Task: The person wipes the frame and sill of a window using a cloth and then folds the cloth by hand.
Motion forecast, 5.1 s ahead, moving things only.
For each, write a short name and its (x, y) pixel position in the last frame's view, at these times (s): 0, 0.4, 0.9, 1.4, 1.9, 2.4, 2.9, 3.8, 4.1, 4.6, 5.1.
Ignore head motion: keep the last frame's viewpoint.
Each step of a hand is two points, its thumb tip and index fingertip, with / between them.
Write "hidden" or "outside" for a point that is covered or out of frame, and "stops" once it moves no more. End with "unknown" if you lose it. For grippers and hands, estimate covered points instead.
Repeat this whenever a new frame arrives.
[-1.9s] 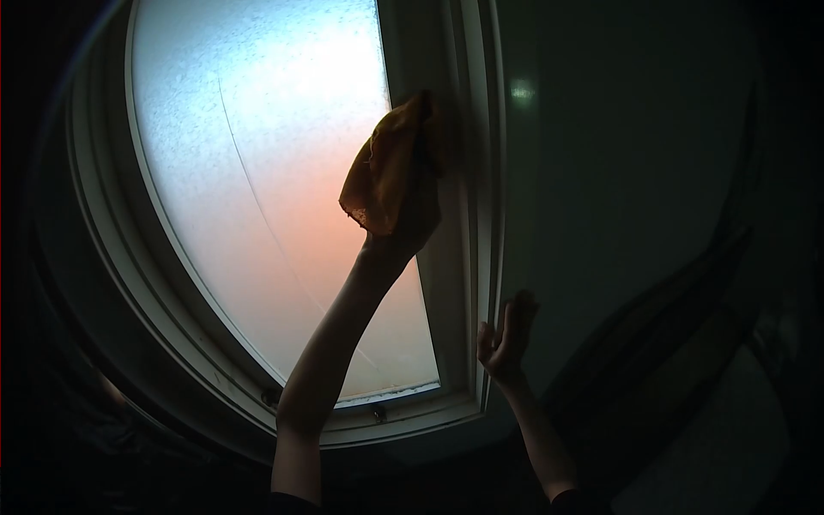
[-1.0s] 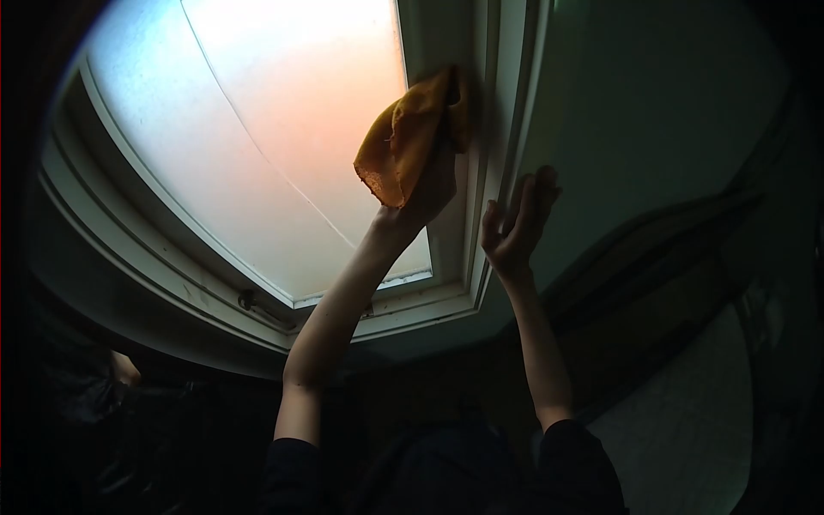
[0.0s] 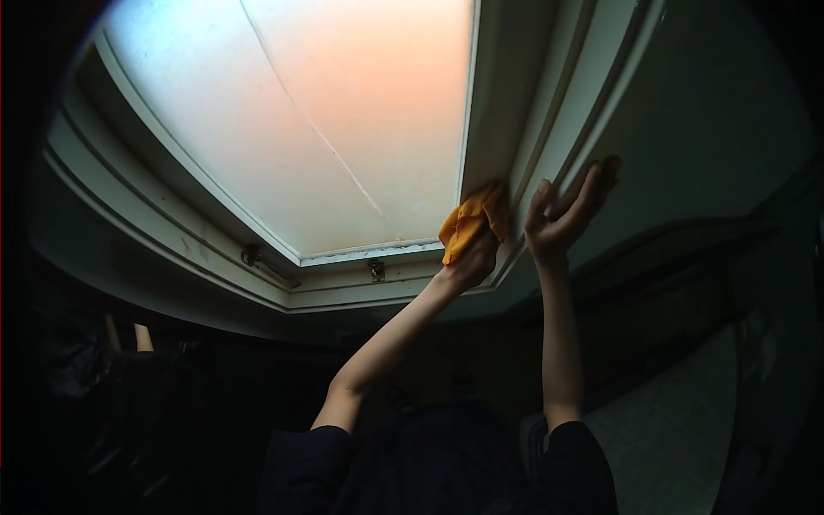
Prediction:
orange cloth: (472, 220) (461, 231) hidden outside (490, 38) (469, 185) (453, 241) (313, 270) (311, 277) (330, 276) (342, 276)
right hand: (544, 183)/(594, 163) (549, 185)/(598, 167) (551, 187)/(597, 169) (550, 184)/(598, 166) (548, 183)/(596, 165) (548, 185)/(596, 166) (548, 184)/(598, 166) (536, 185)/(580, 173) (544, 183)/(589, 169) (545, 183)/(596, 164) (546, 183)/(596, 163)

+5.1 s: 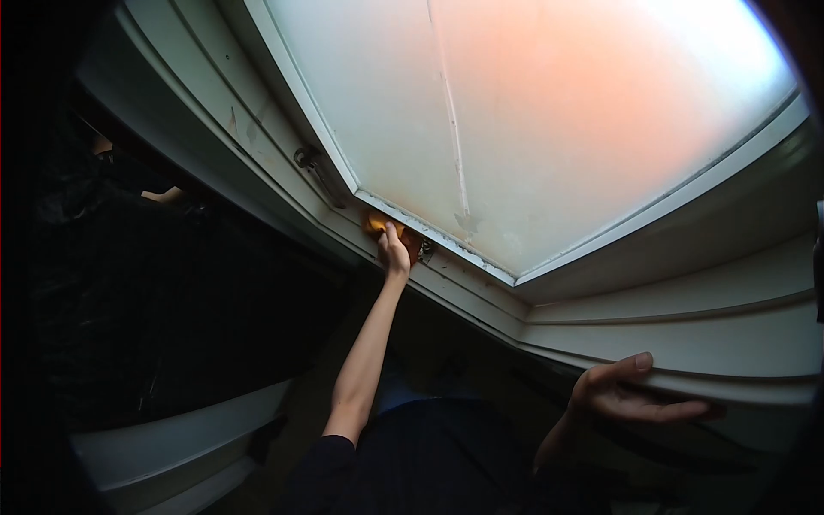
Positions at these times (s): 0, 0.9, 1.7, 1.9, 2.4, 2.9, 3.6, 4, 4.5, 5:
orange cloth: (389, 232) (440, 267) (476, 287) (489, 294) (510, 309) (393, 284) (349, 219) (363, 232) (375, 238) (392, 250)
left hand: (385, 222)/(403, 233) (443, 263)/(457, 269) (492, 285)/(499, 289) (502, 293)/(506, 307) (526, 318)/(524, 330) (367, 290)/(382, 283) (363, 211)/(372, 216) (387, 228)/(390, 237) (402, 243)/(403, 251) (412, 254)/(413, 265)
right hand: (652, 355)/(709, 400) (654, 359)/(711, 402) (653, 359)/(712, 402) (648, 356)/(710, 401) (540, 372)/(576, 368) (530, 367)/(577, 363) stops

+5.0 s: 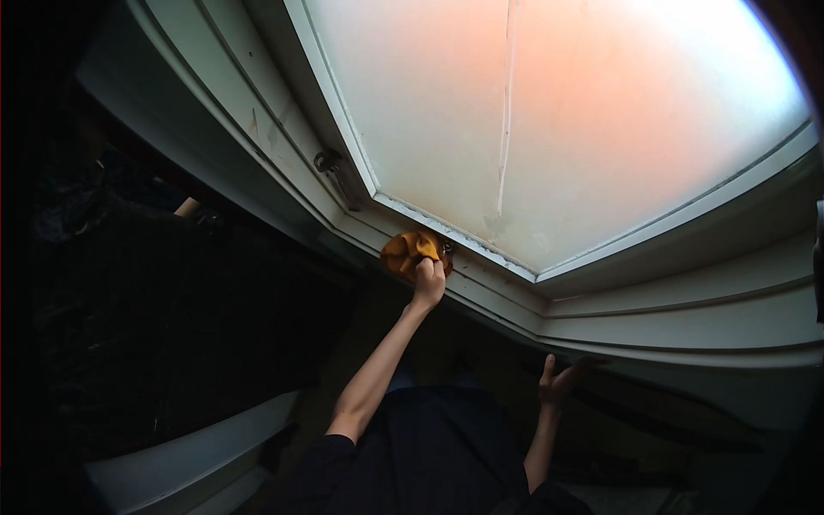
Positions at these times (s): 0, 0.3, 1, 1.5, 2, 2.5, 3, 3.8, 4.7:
orange cloth: (413, 252) (414, 253) (482, 289) (506, 301) (519, 306) (518, 305) (518, 307) hidden hidden
left hand: (434, 256)/(435, 267) (430, 263)/(435, 271) (514, 296)/(508, 301) (536, 316)/(530, 317) (542, 327)/(537, 329) (545, 322)/(542, 325) (542, 321)/(540, 324) (480, 400)/(476, 382) (257, 188)/(233, 156)
right hand: (551, 358)/(595, 351) (551, 358)/(594, 350) (546, 359)/(591, 348) (547, 362)/(593, 350) (549, 365)/(592, 352) (548, 364)/(591, 352) (549, 364)/(591, 352) (488, 374)/(474, 336) unknown

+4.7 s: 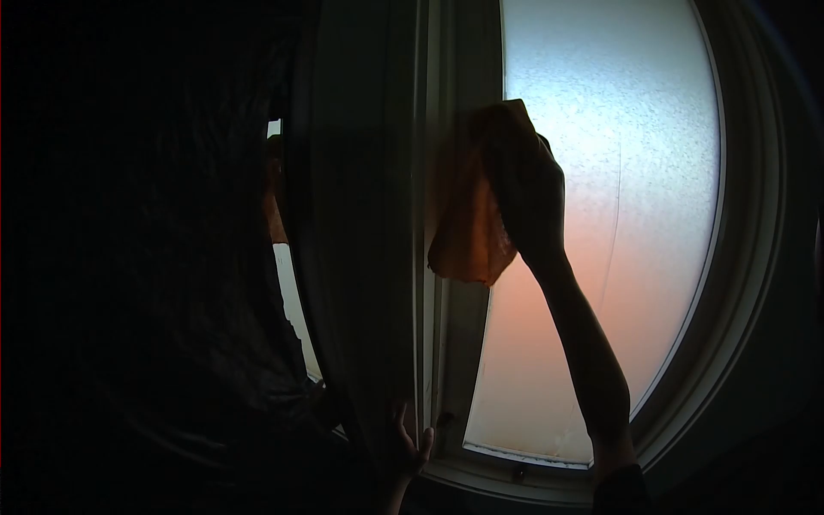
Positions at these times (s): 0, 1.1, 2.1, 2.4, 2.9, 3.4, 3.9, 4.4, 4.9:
orange cloth: (476, 200) (455, 113) (445, 259) (441, 291) (428, 339) (430, 368) (438, 392) (439, 422) (433, 442)
left hand: (430, 433)/(402, 409) (418, 421)/(401, 407) (414, 424)/(402, 405) stops
right hand: (494, 157)/(500, 142) (439, 118)/(438, 91) (416, 287)/(422, 245) (414, 327)/(421, 279) (406, 381)/(410, 340) (418, 396)/(419, 369) (421, 420)/(422, 403) (423, 444)/(424, 429) (422, 463)/(422, 446)

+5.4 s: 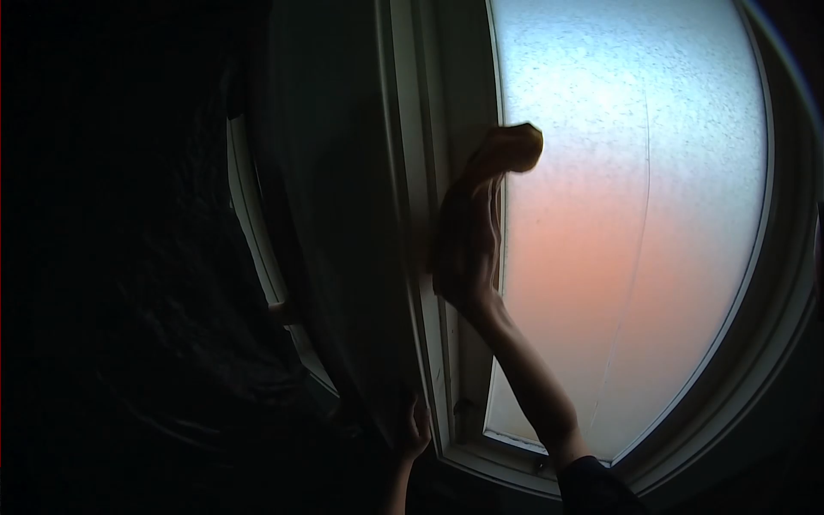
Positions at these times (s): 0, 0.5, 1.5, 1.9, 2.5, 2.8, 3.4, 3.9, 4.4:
orange cloth: (489, 165) (430, 70) (422, 102) (435, 164) (446, 267) (460, 307) (447, 354) (462, 381) (452, 414)
right hand: (441, 228)/(468, 176) (368, 40)/outside (398, 122)/(421, 71) (406, 205)/(424, 149) (422, 308)/(430, 267) (423, 338)/(435, 306) (431, 380)/(446, 351) (431, 403)/(453, 378) (432, 433)/(438, 413)

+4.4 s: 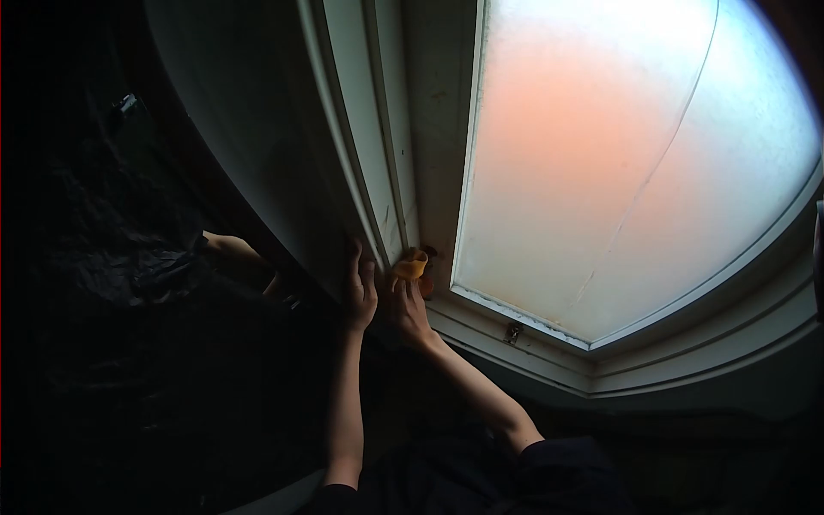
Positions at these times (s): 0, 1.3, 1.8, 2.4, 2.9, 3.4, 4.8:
orange cloth: (412, 268) (441, 177) hidden (388, 9) (403, 142) (413, 236) (216, 130)
left hand: (370, 266)/(358, 241) (375, 268)/(364, 243) (374, 268)/(365, 242) (373, 267)/(363, 242) (369, 264)/(357, 234) (374, 270)/(371, 240) (164, 132)/(171, 88)
right hand: (390, 293)/(395, 267) (398, 236)/(425, 183) unknown

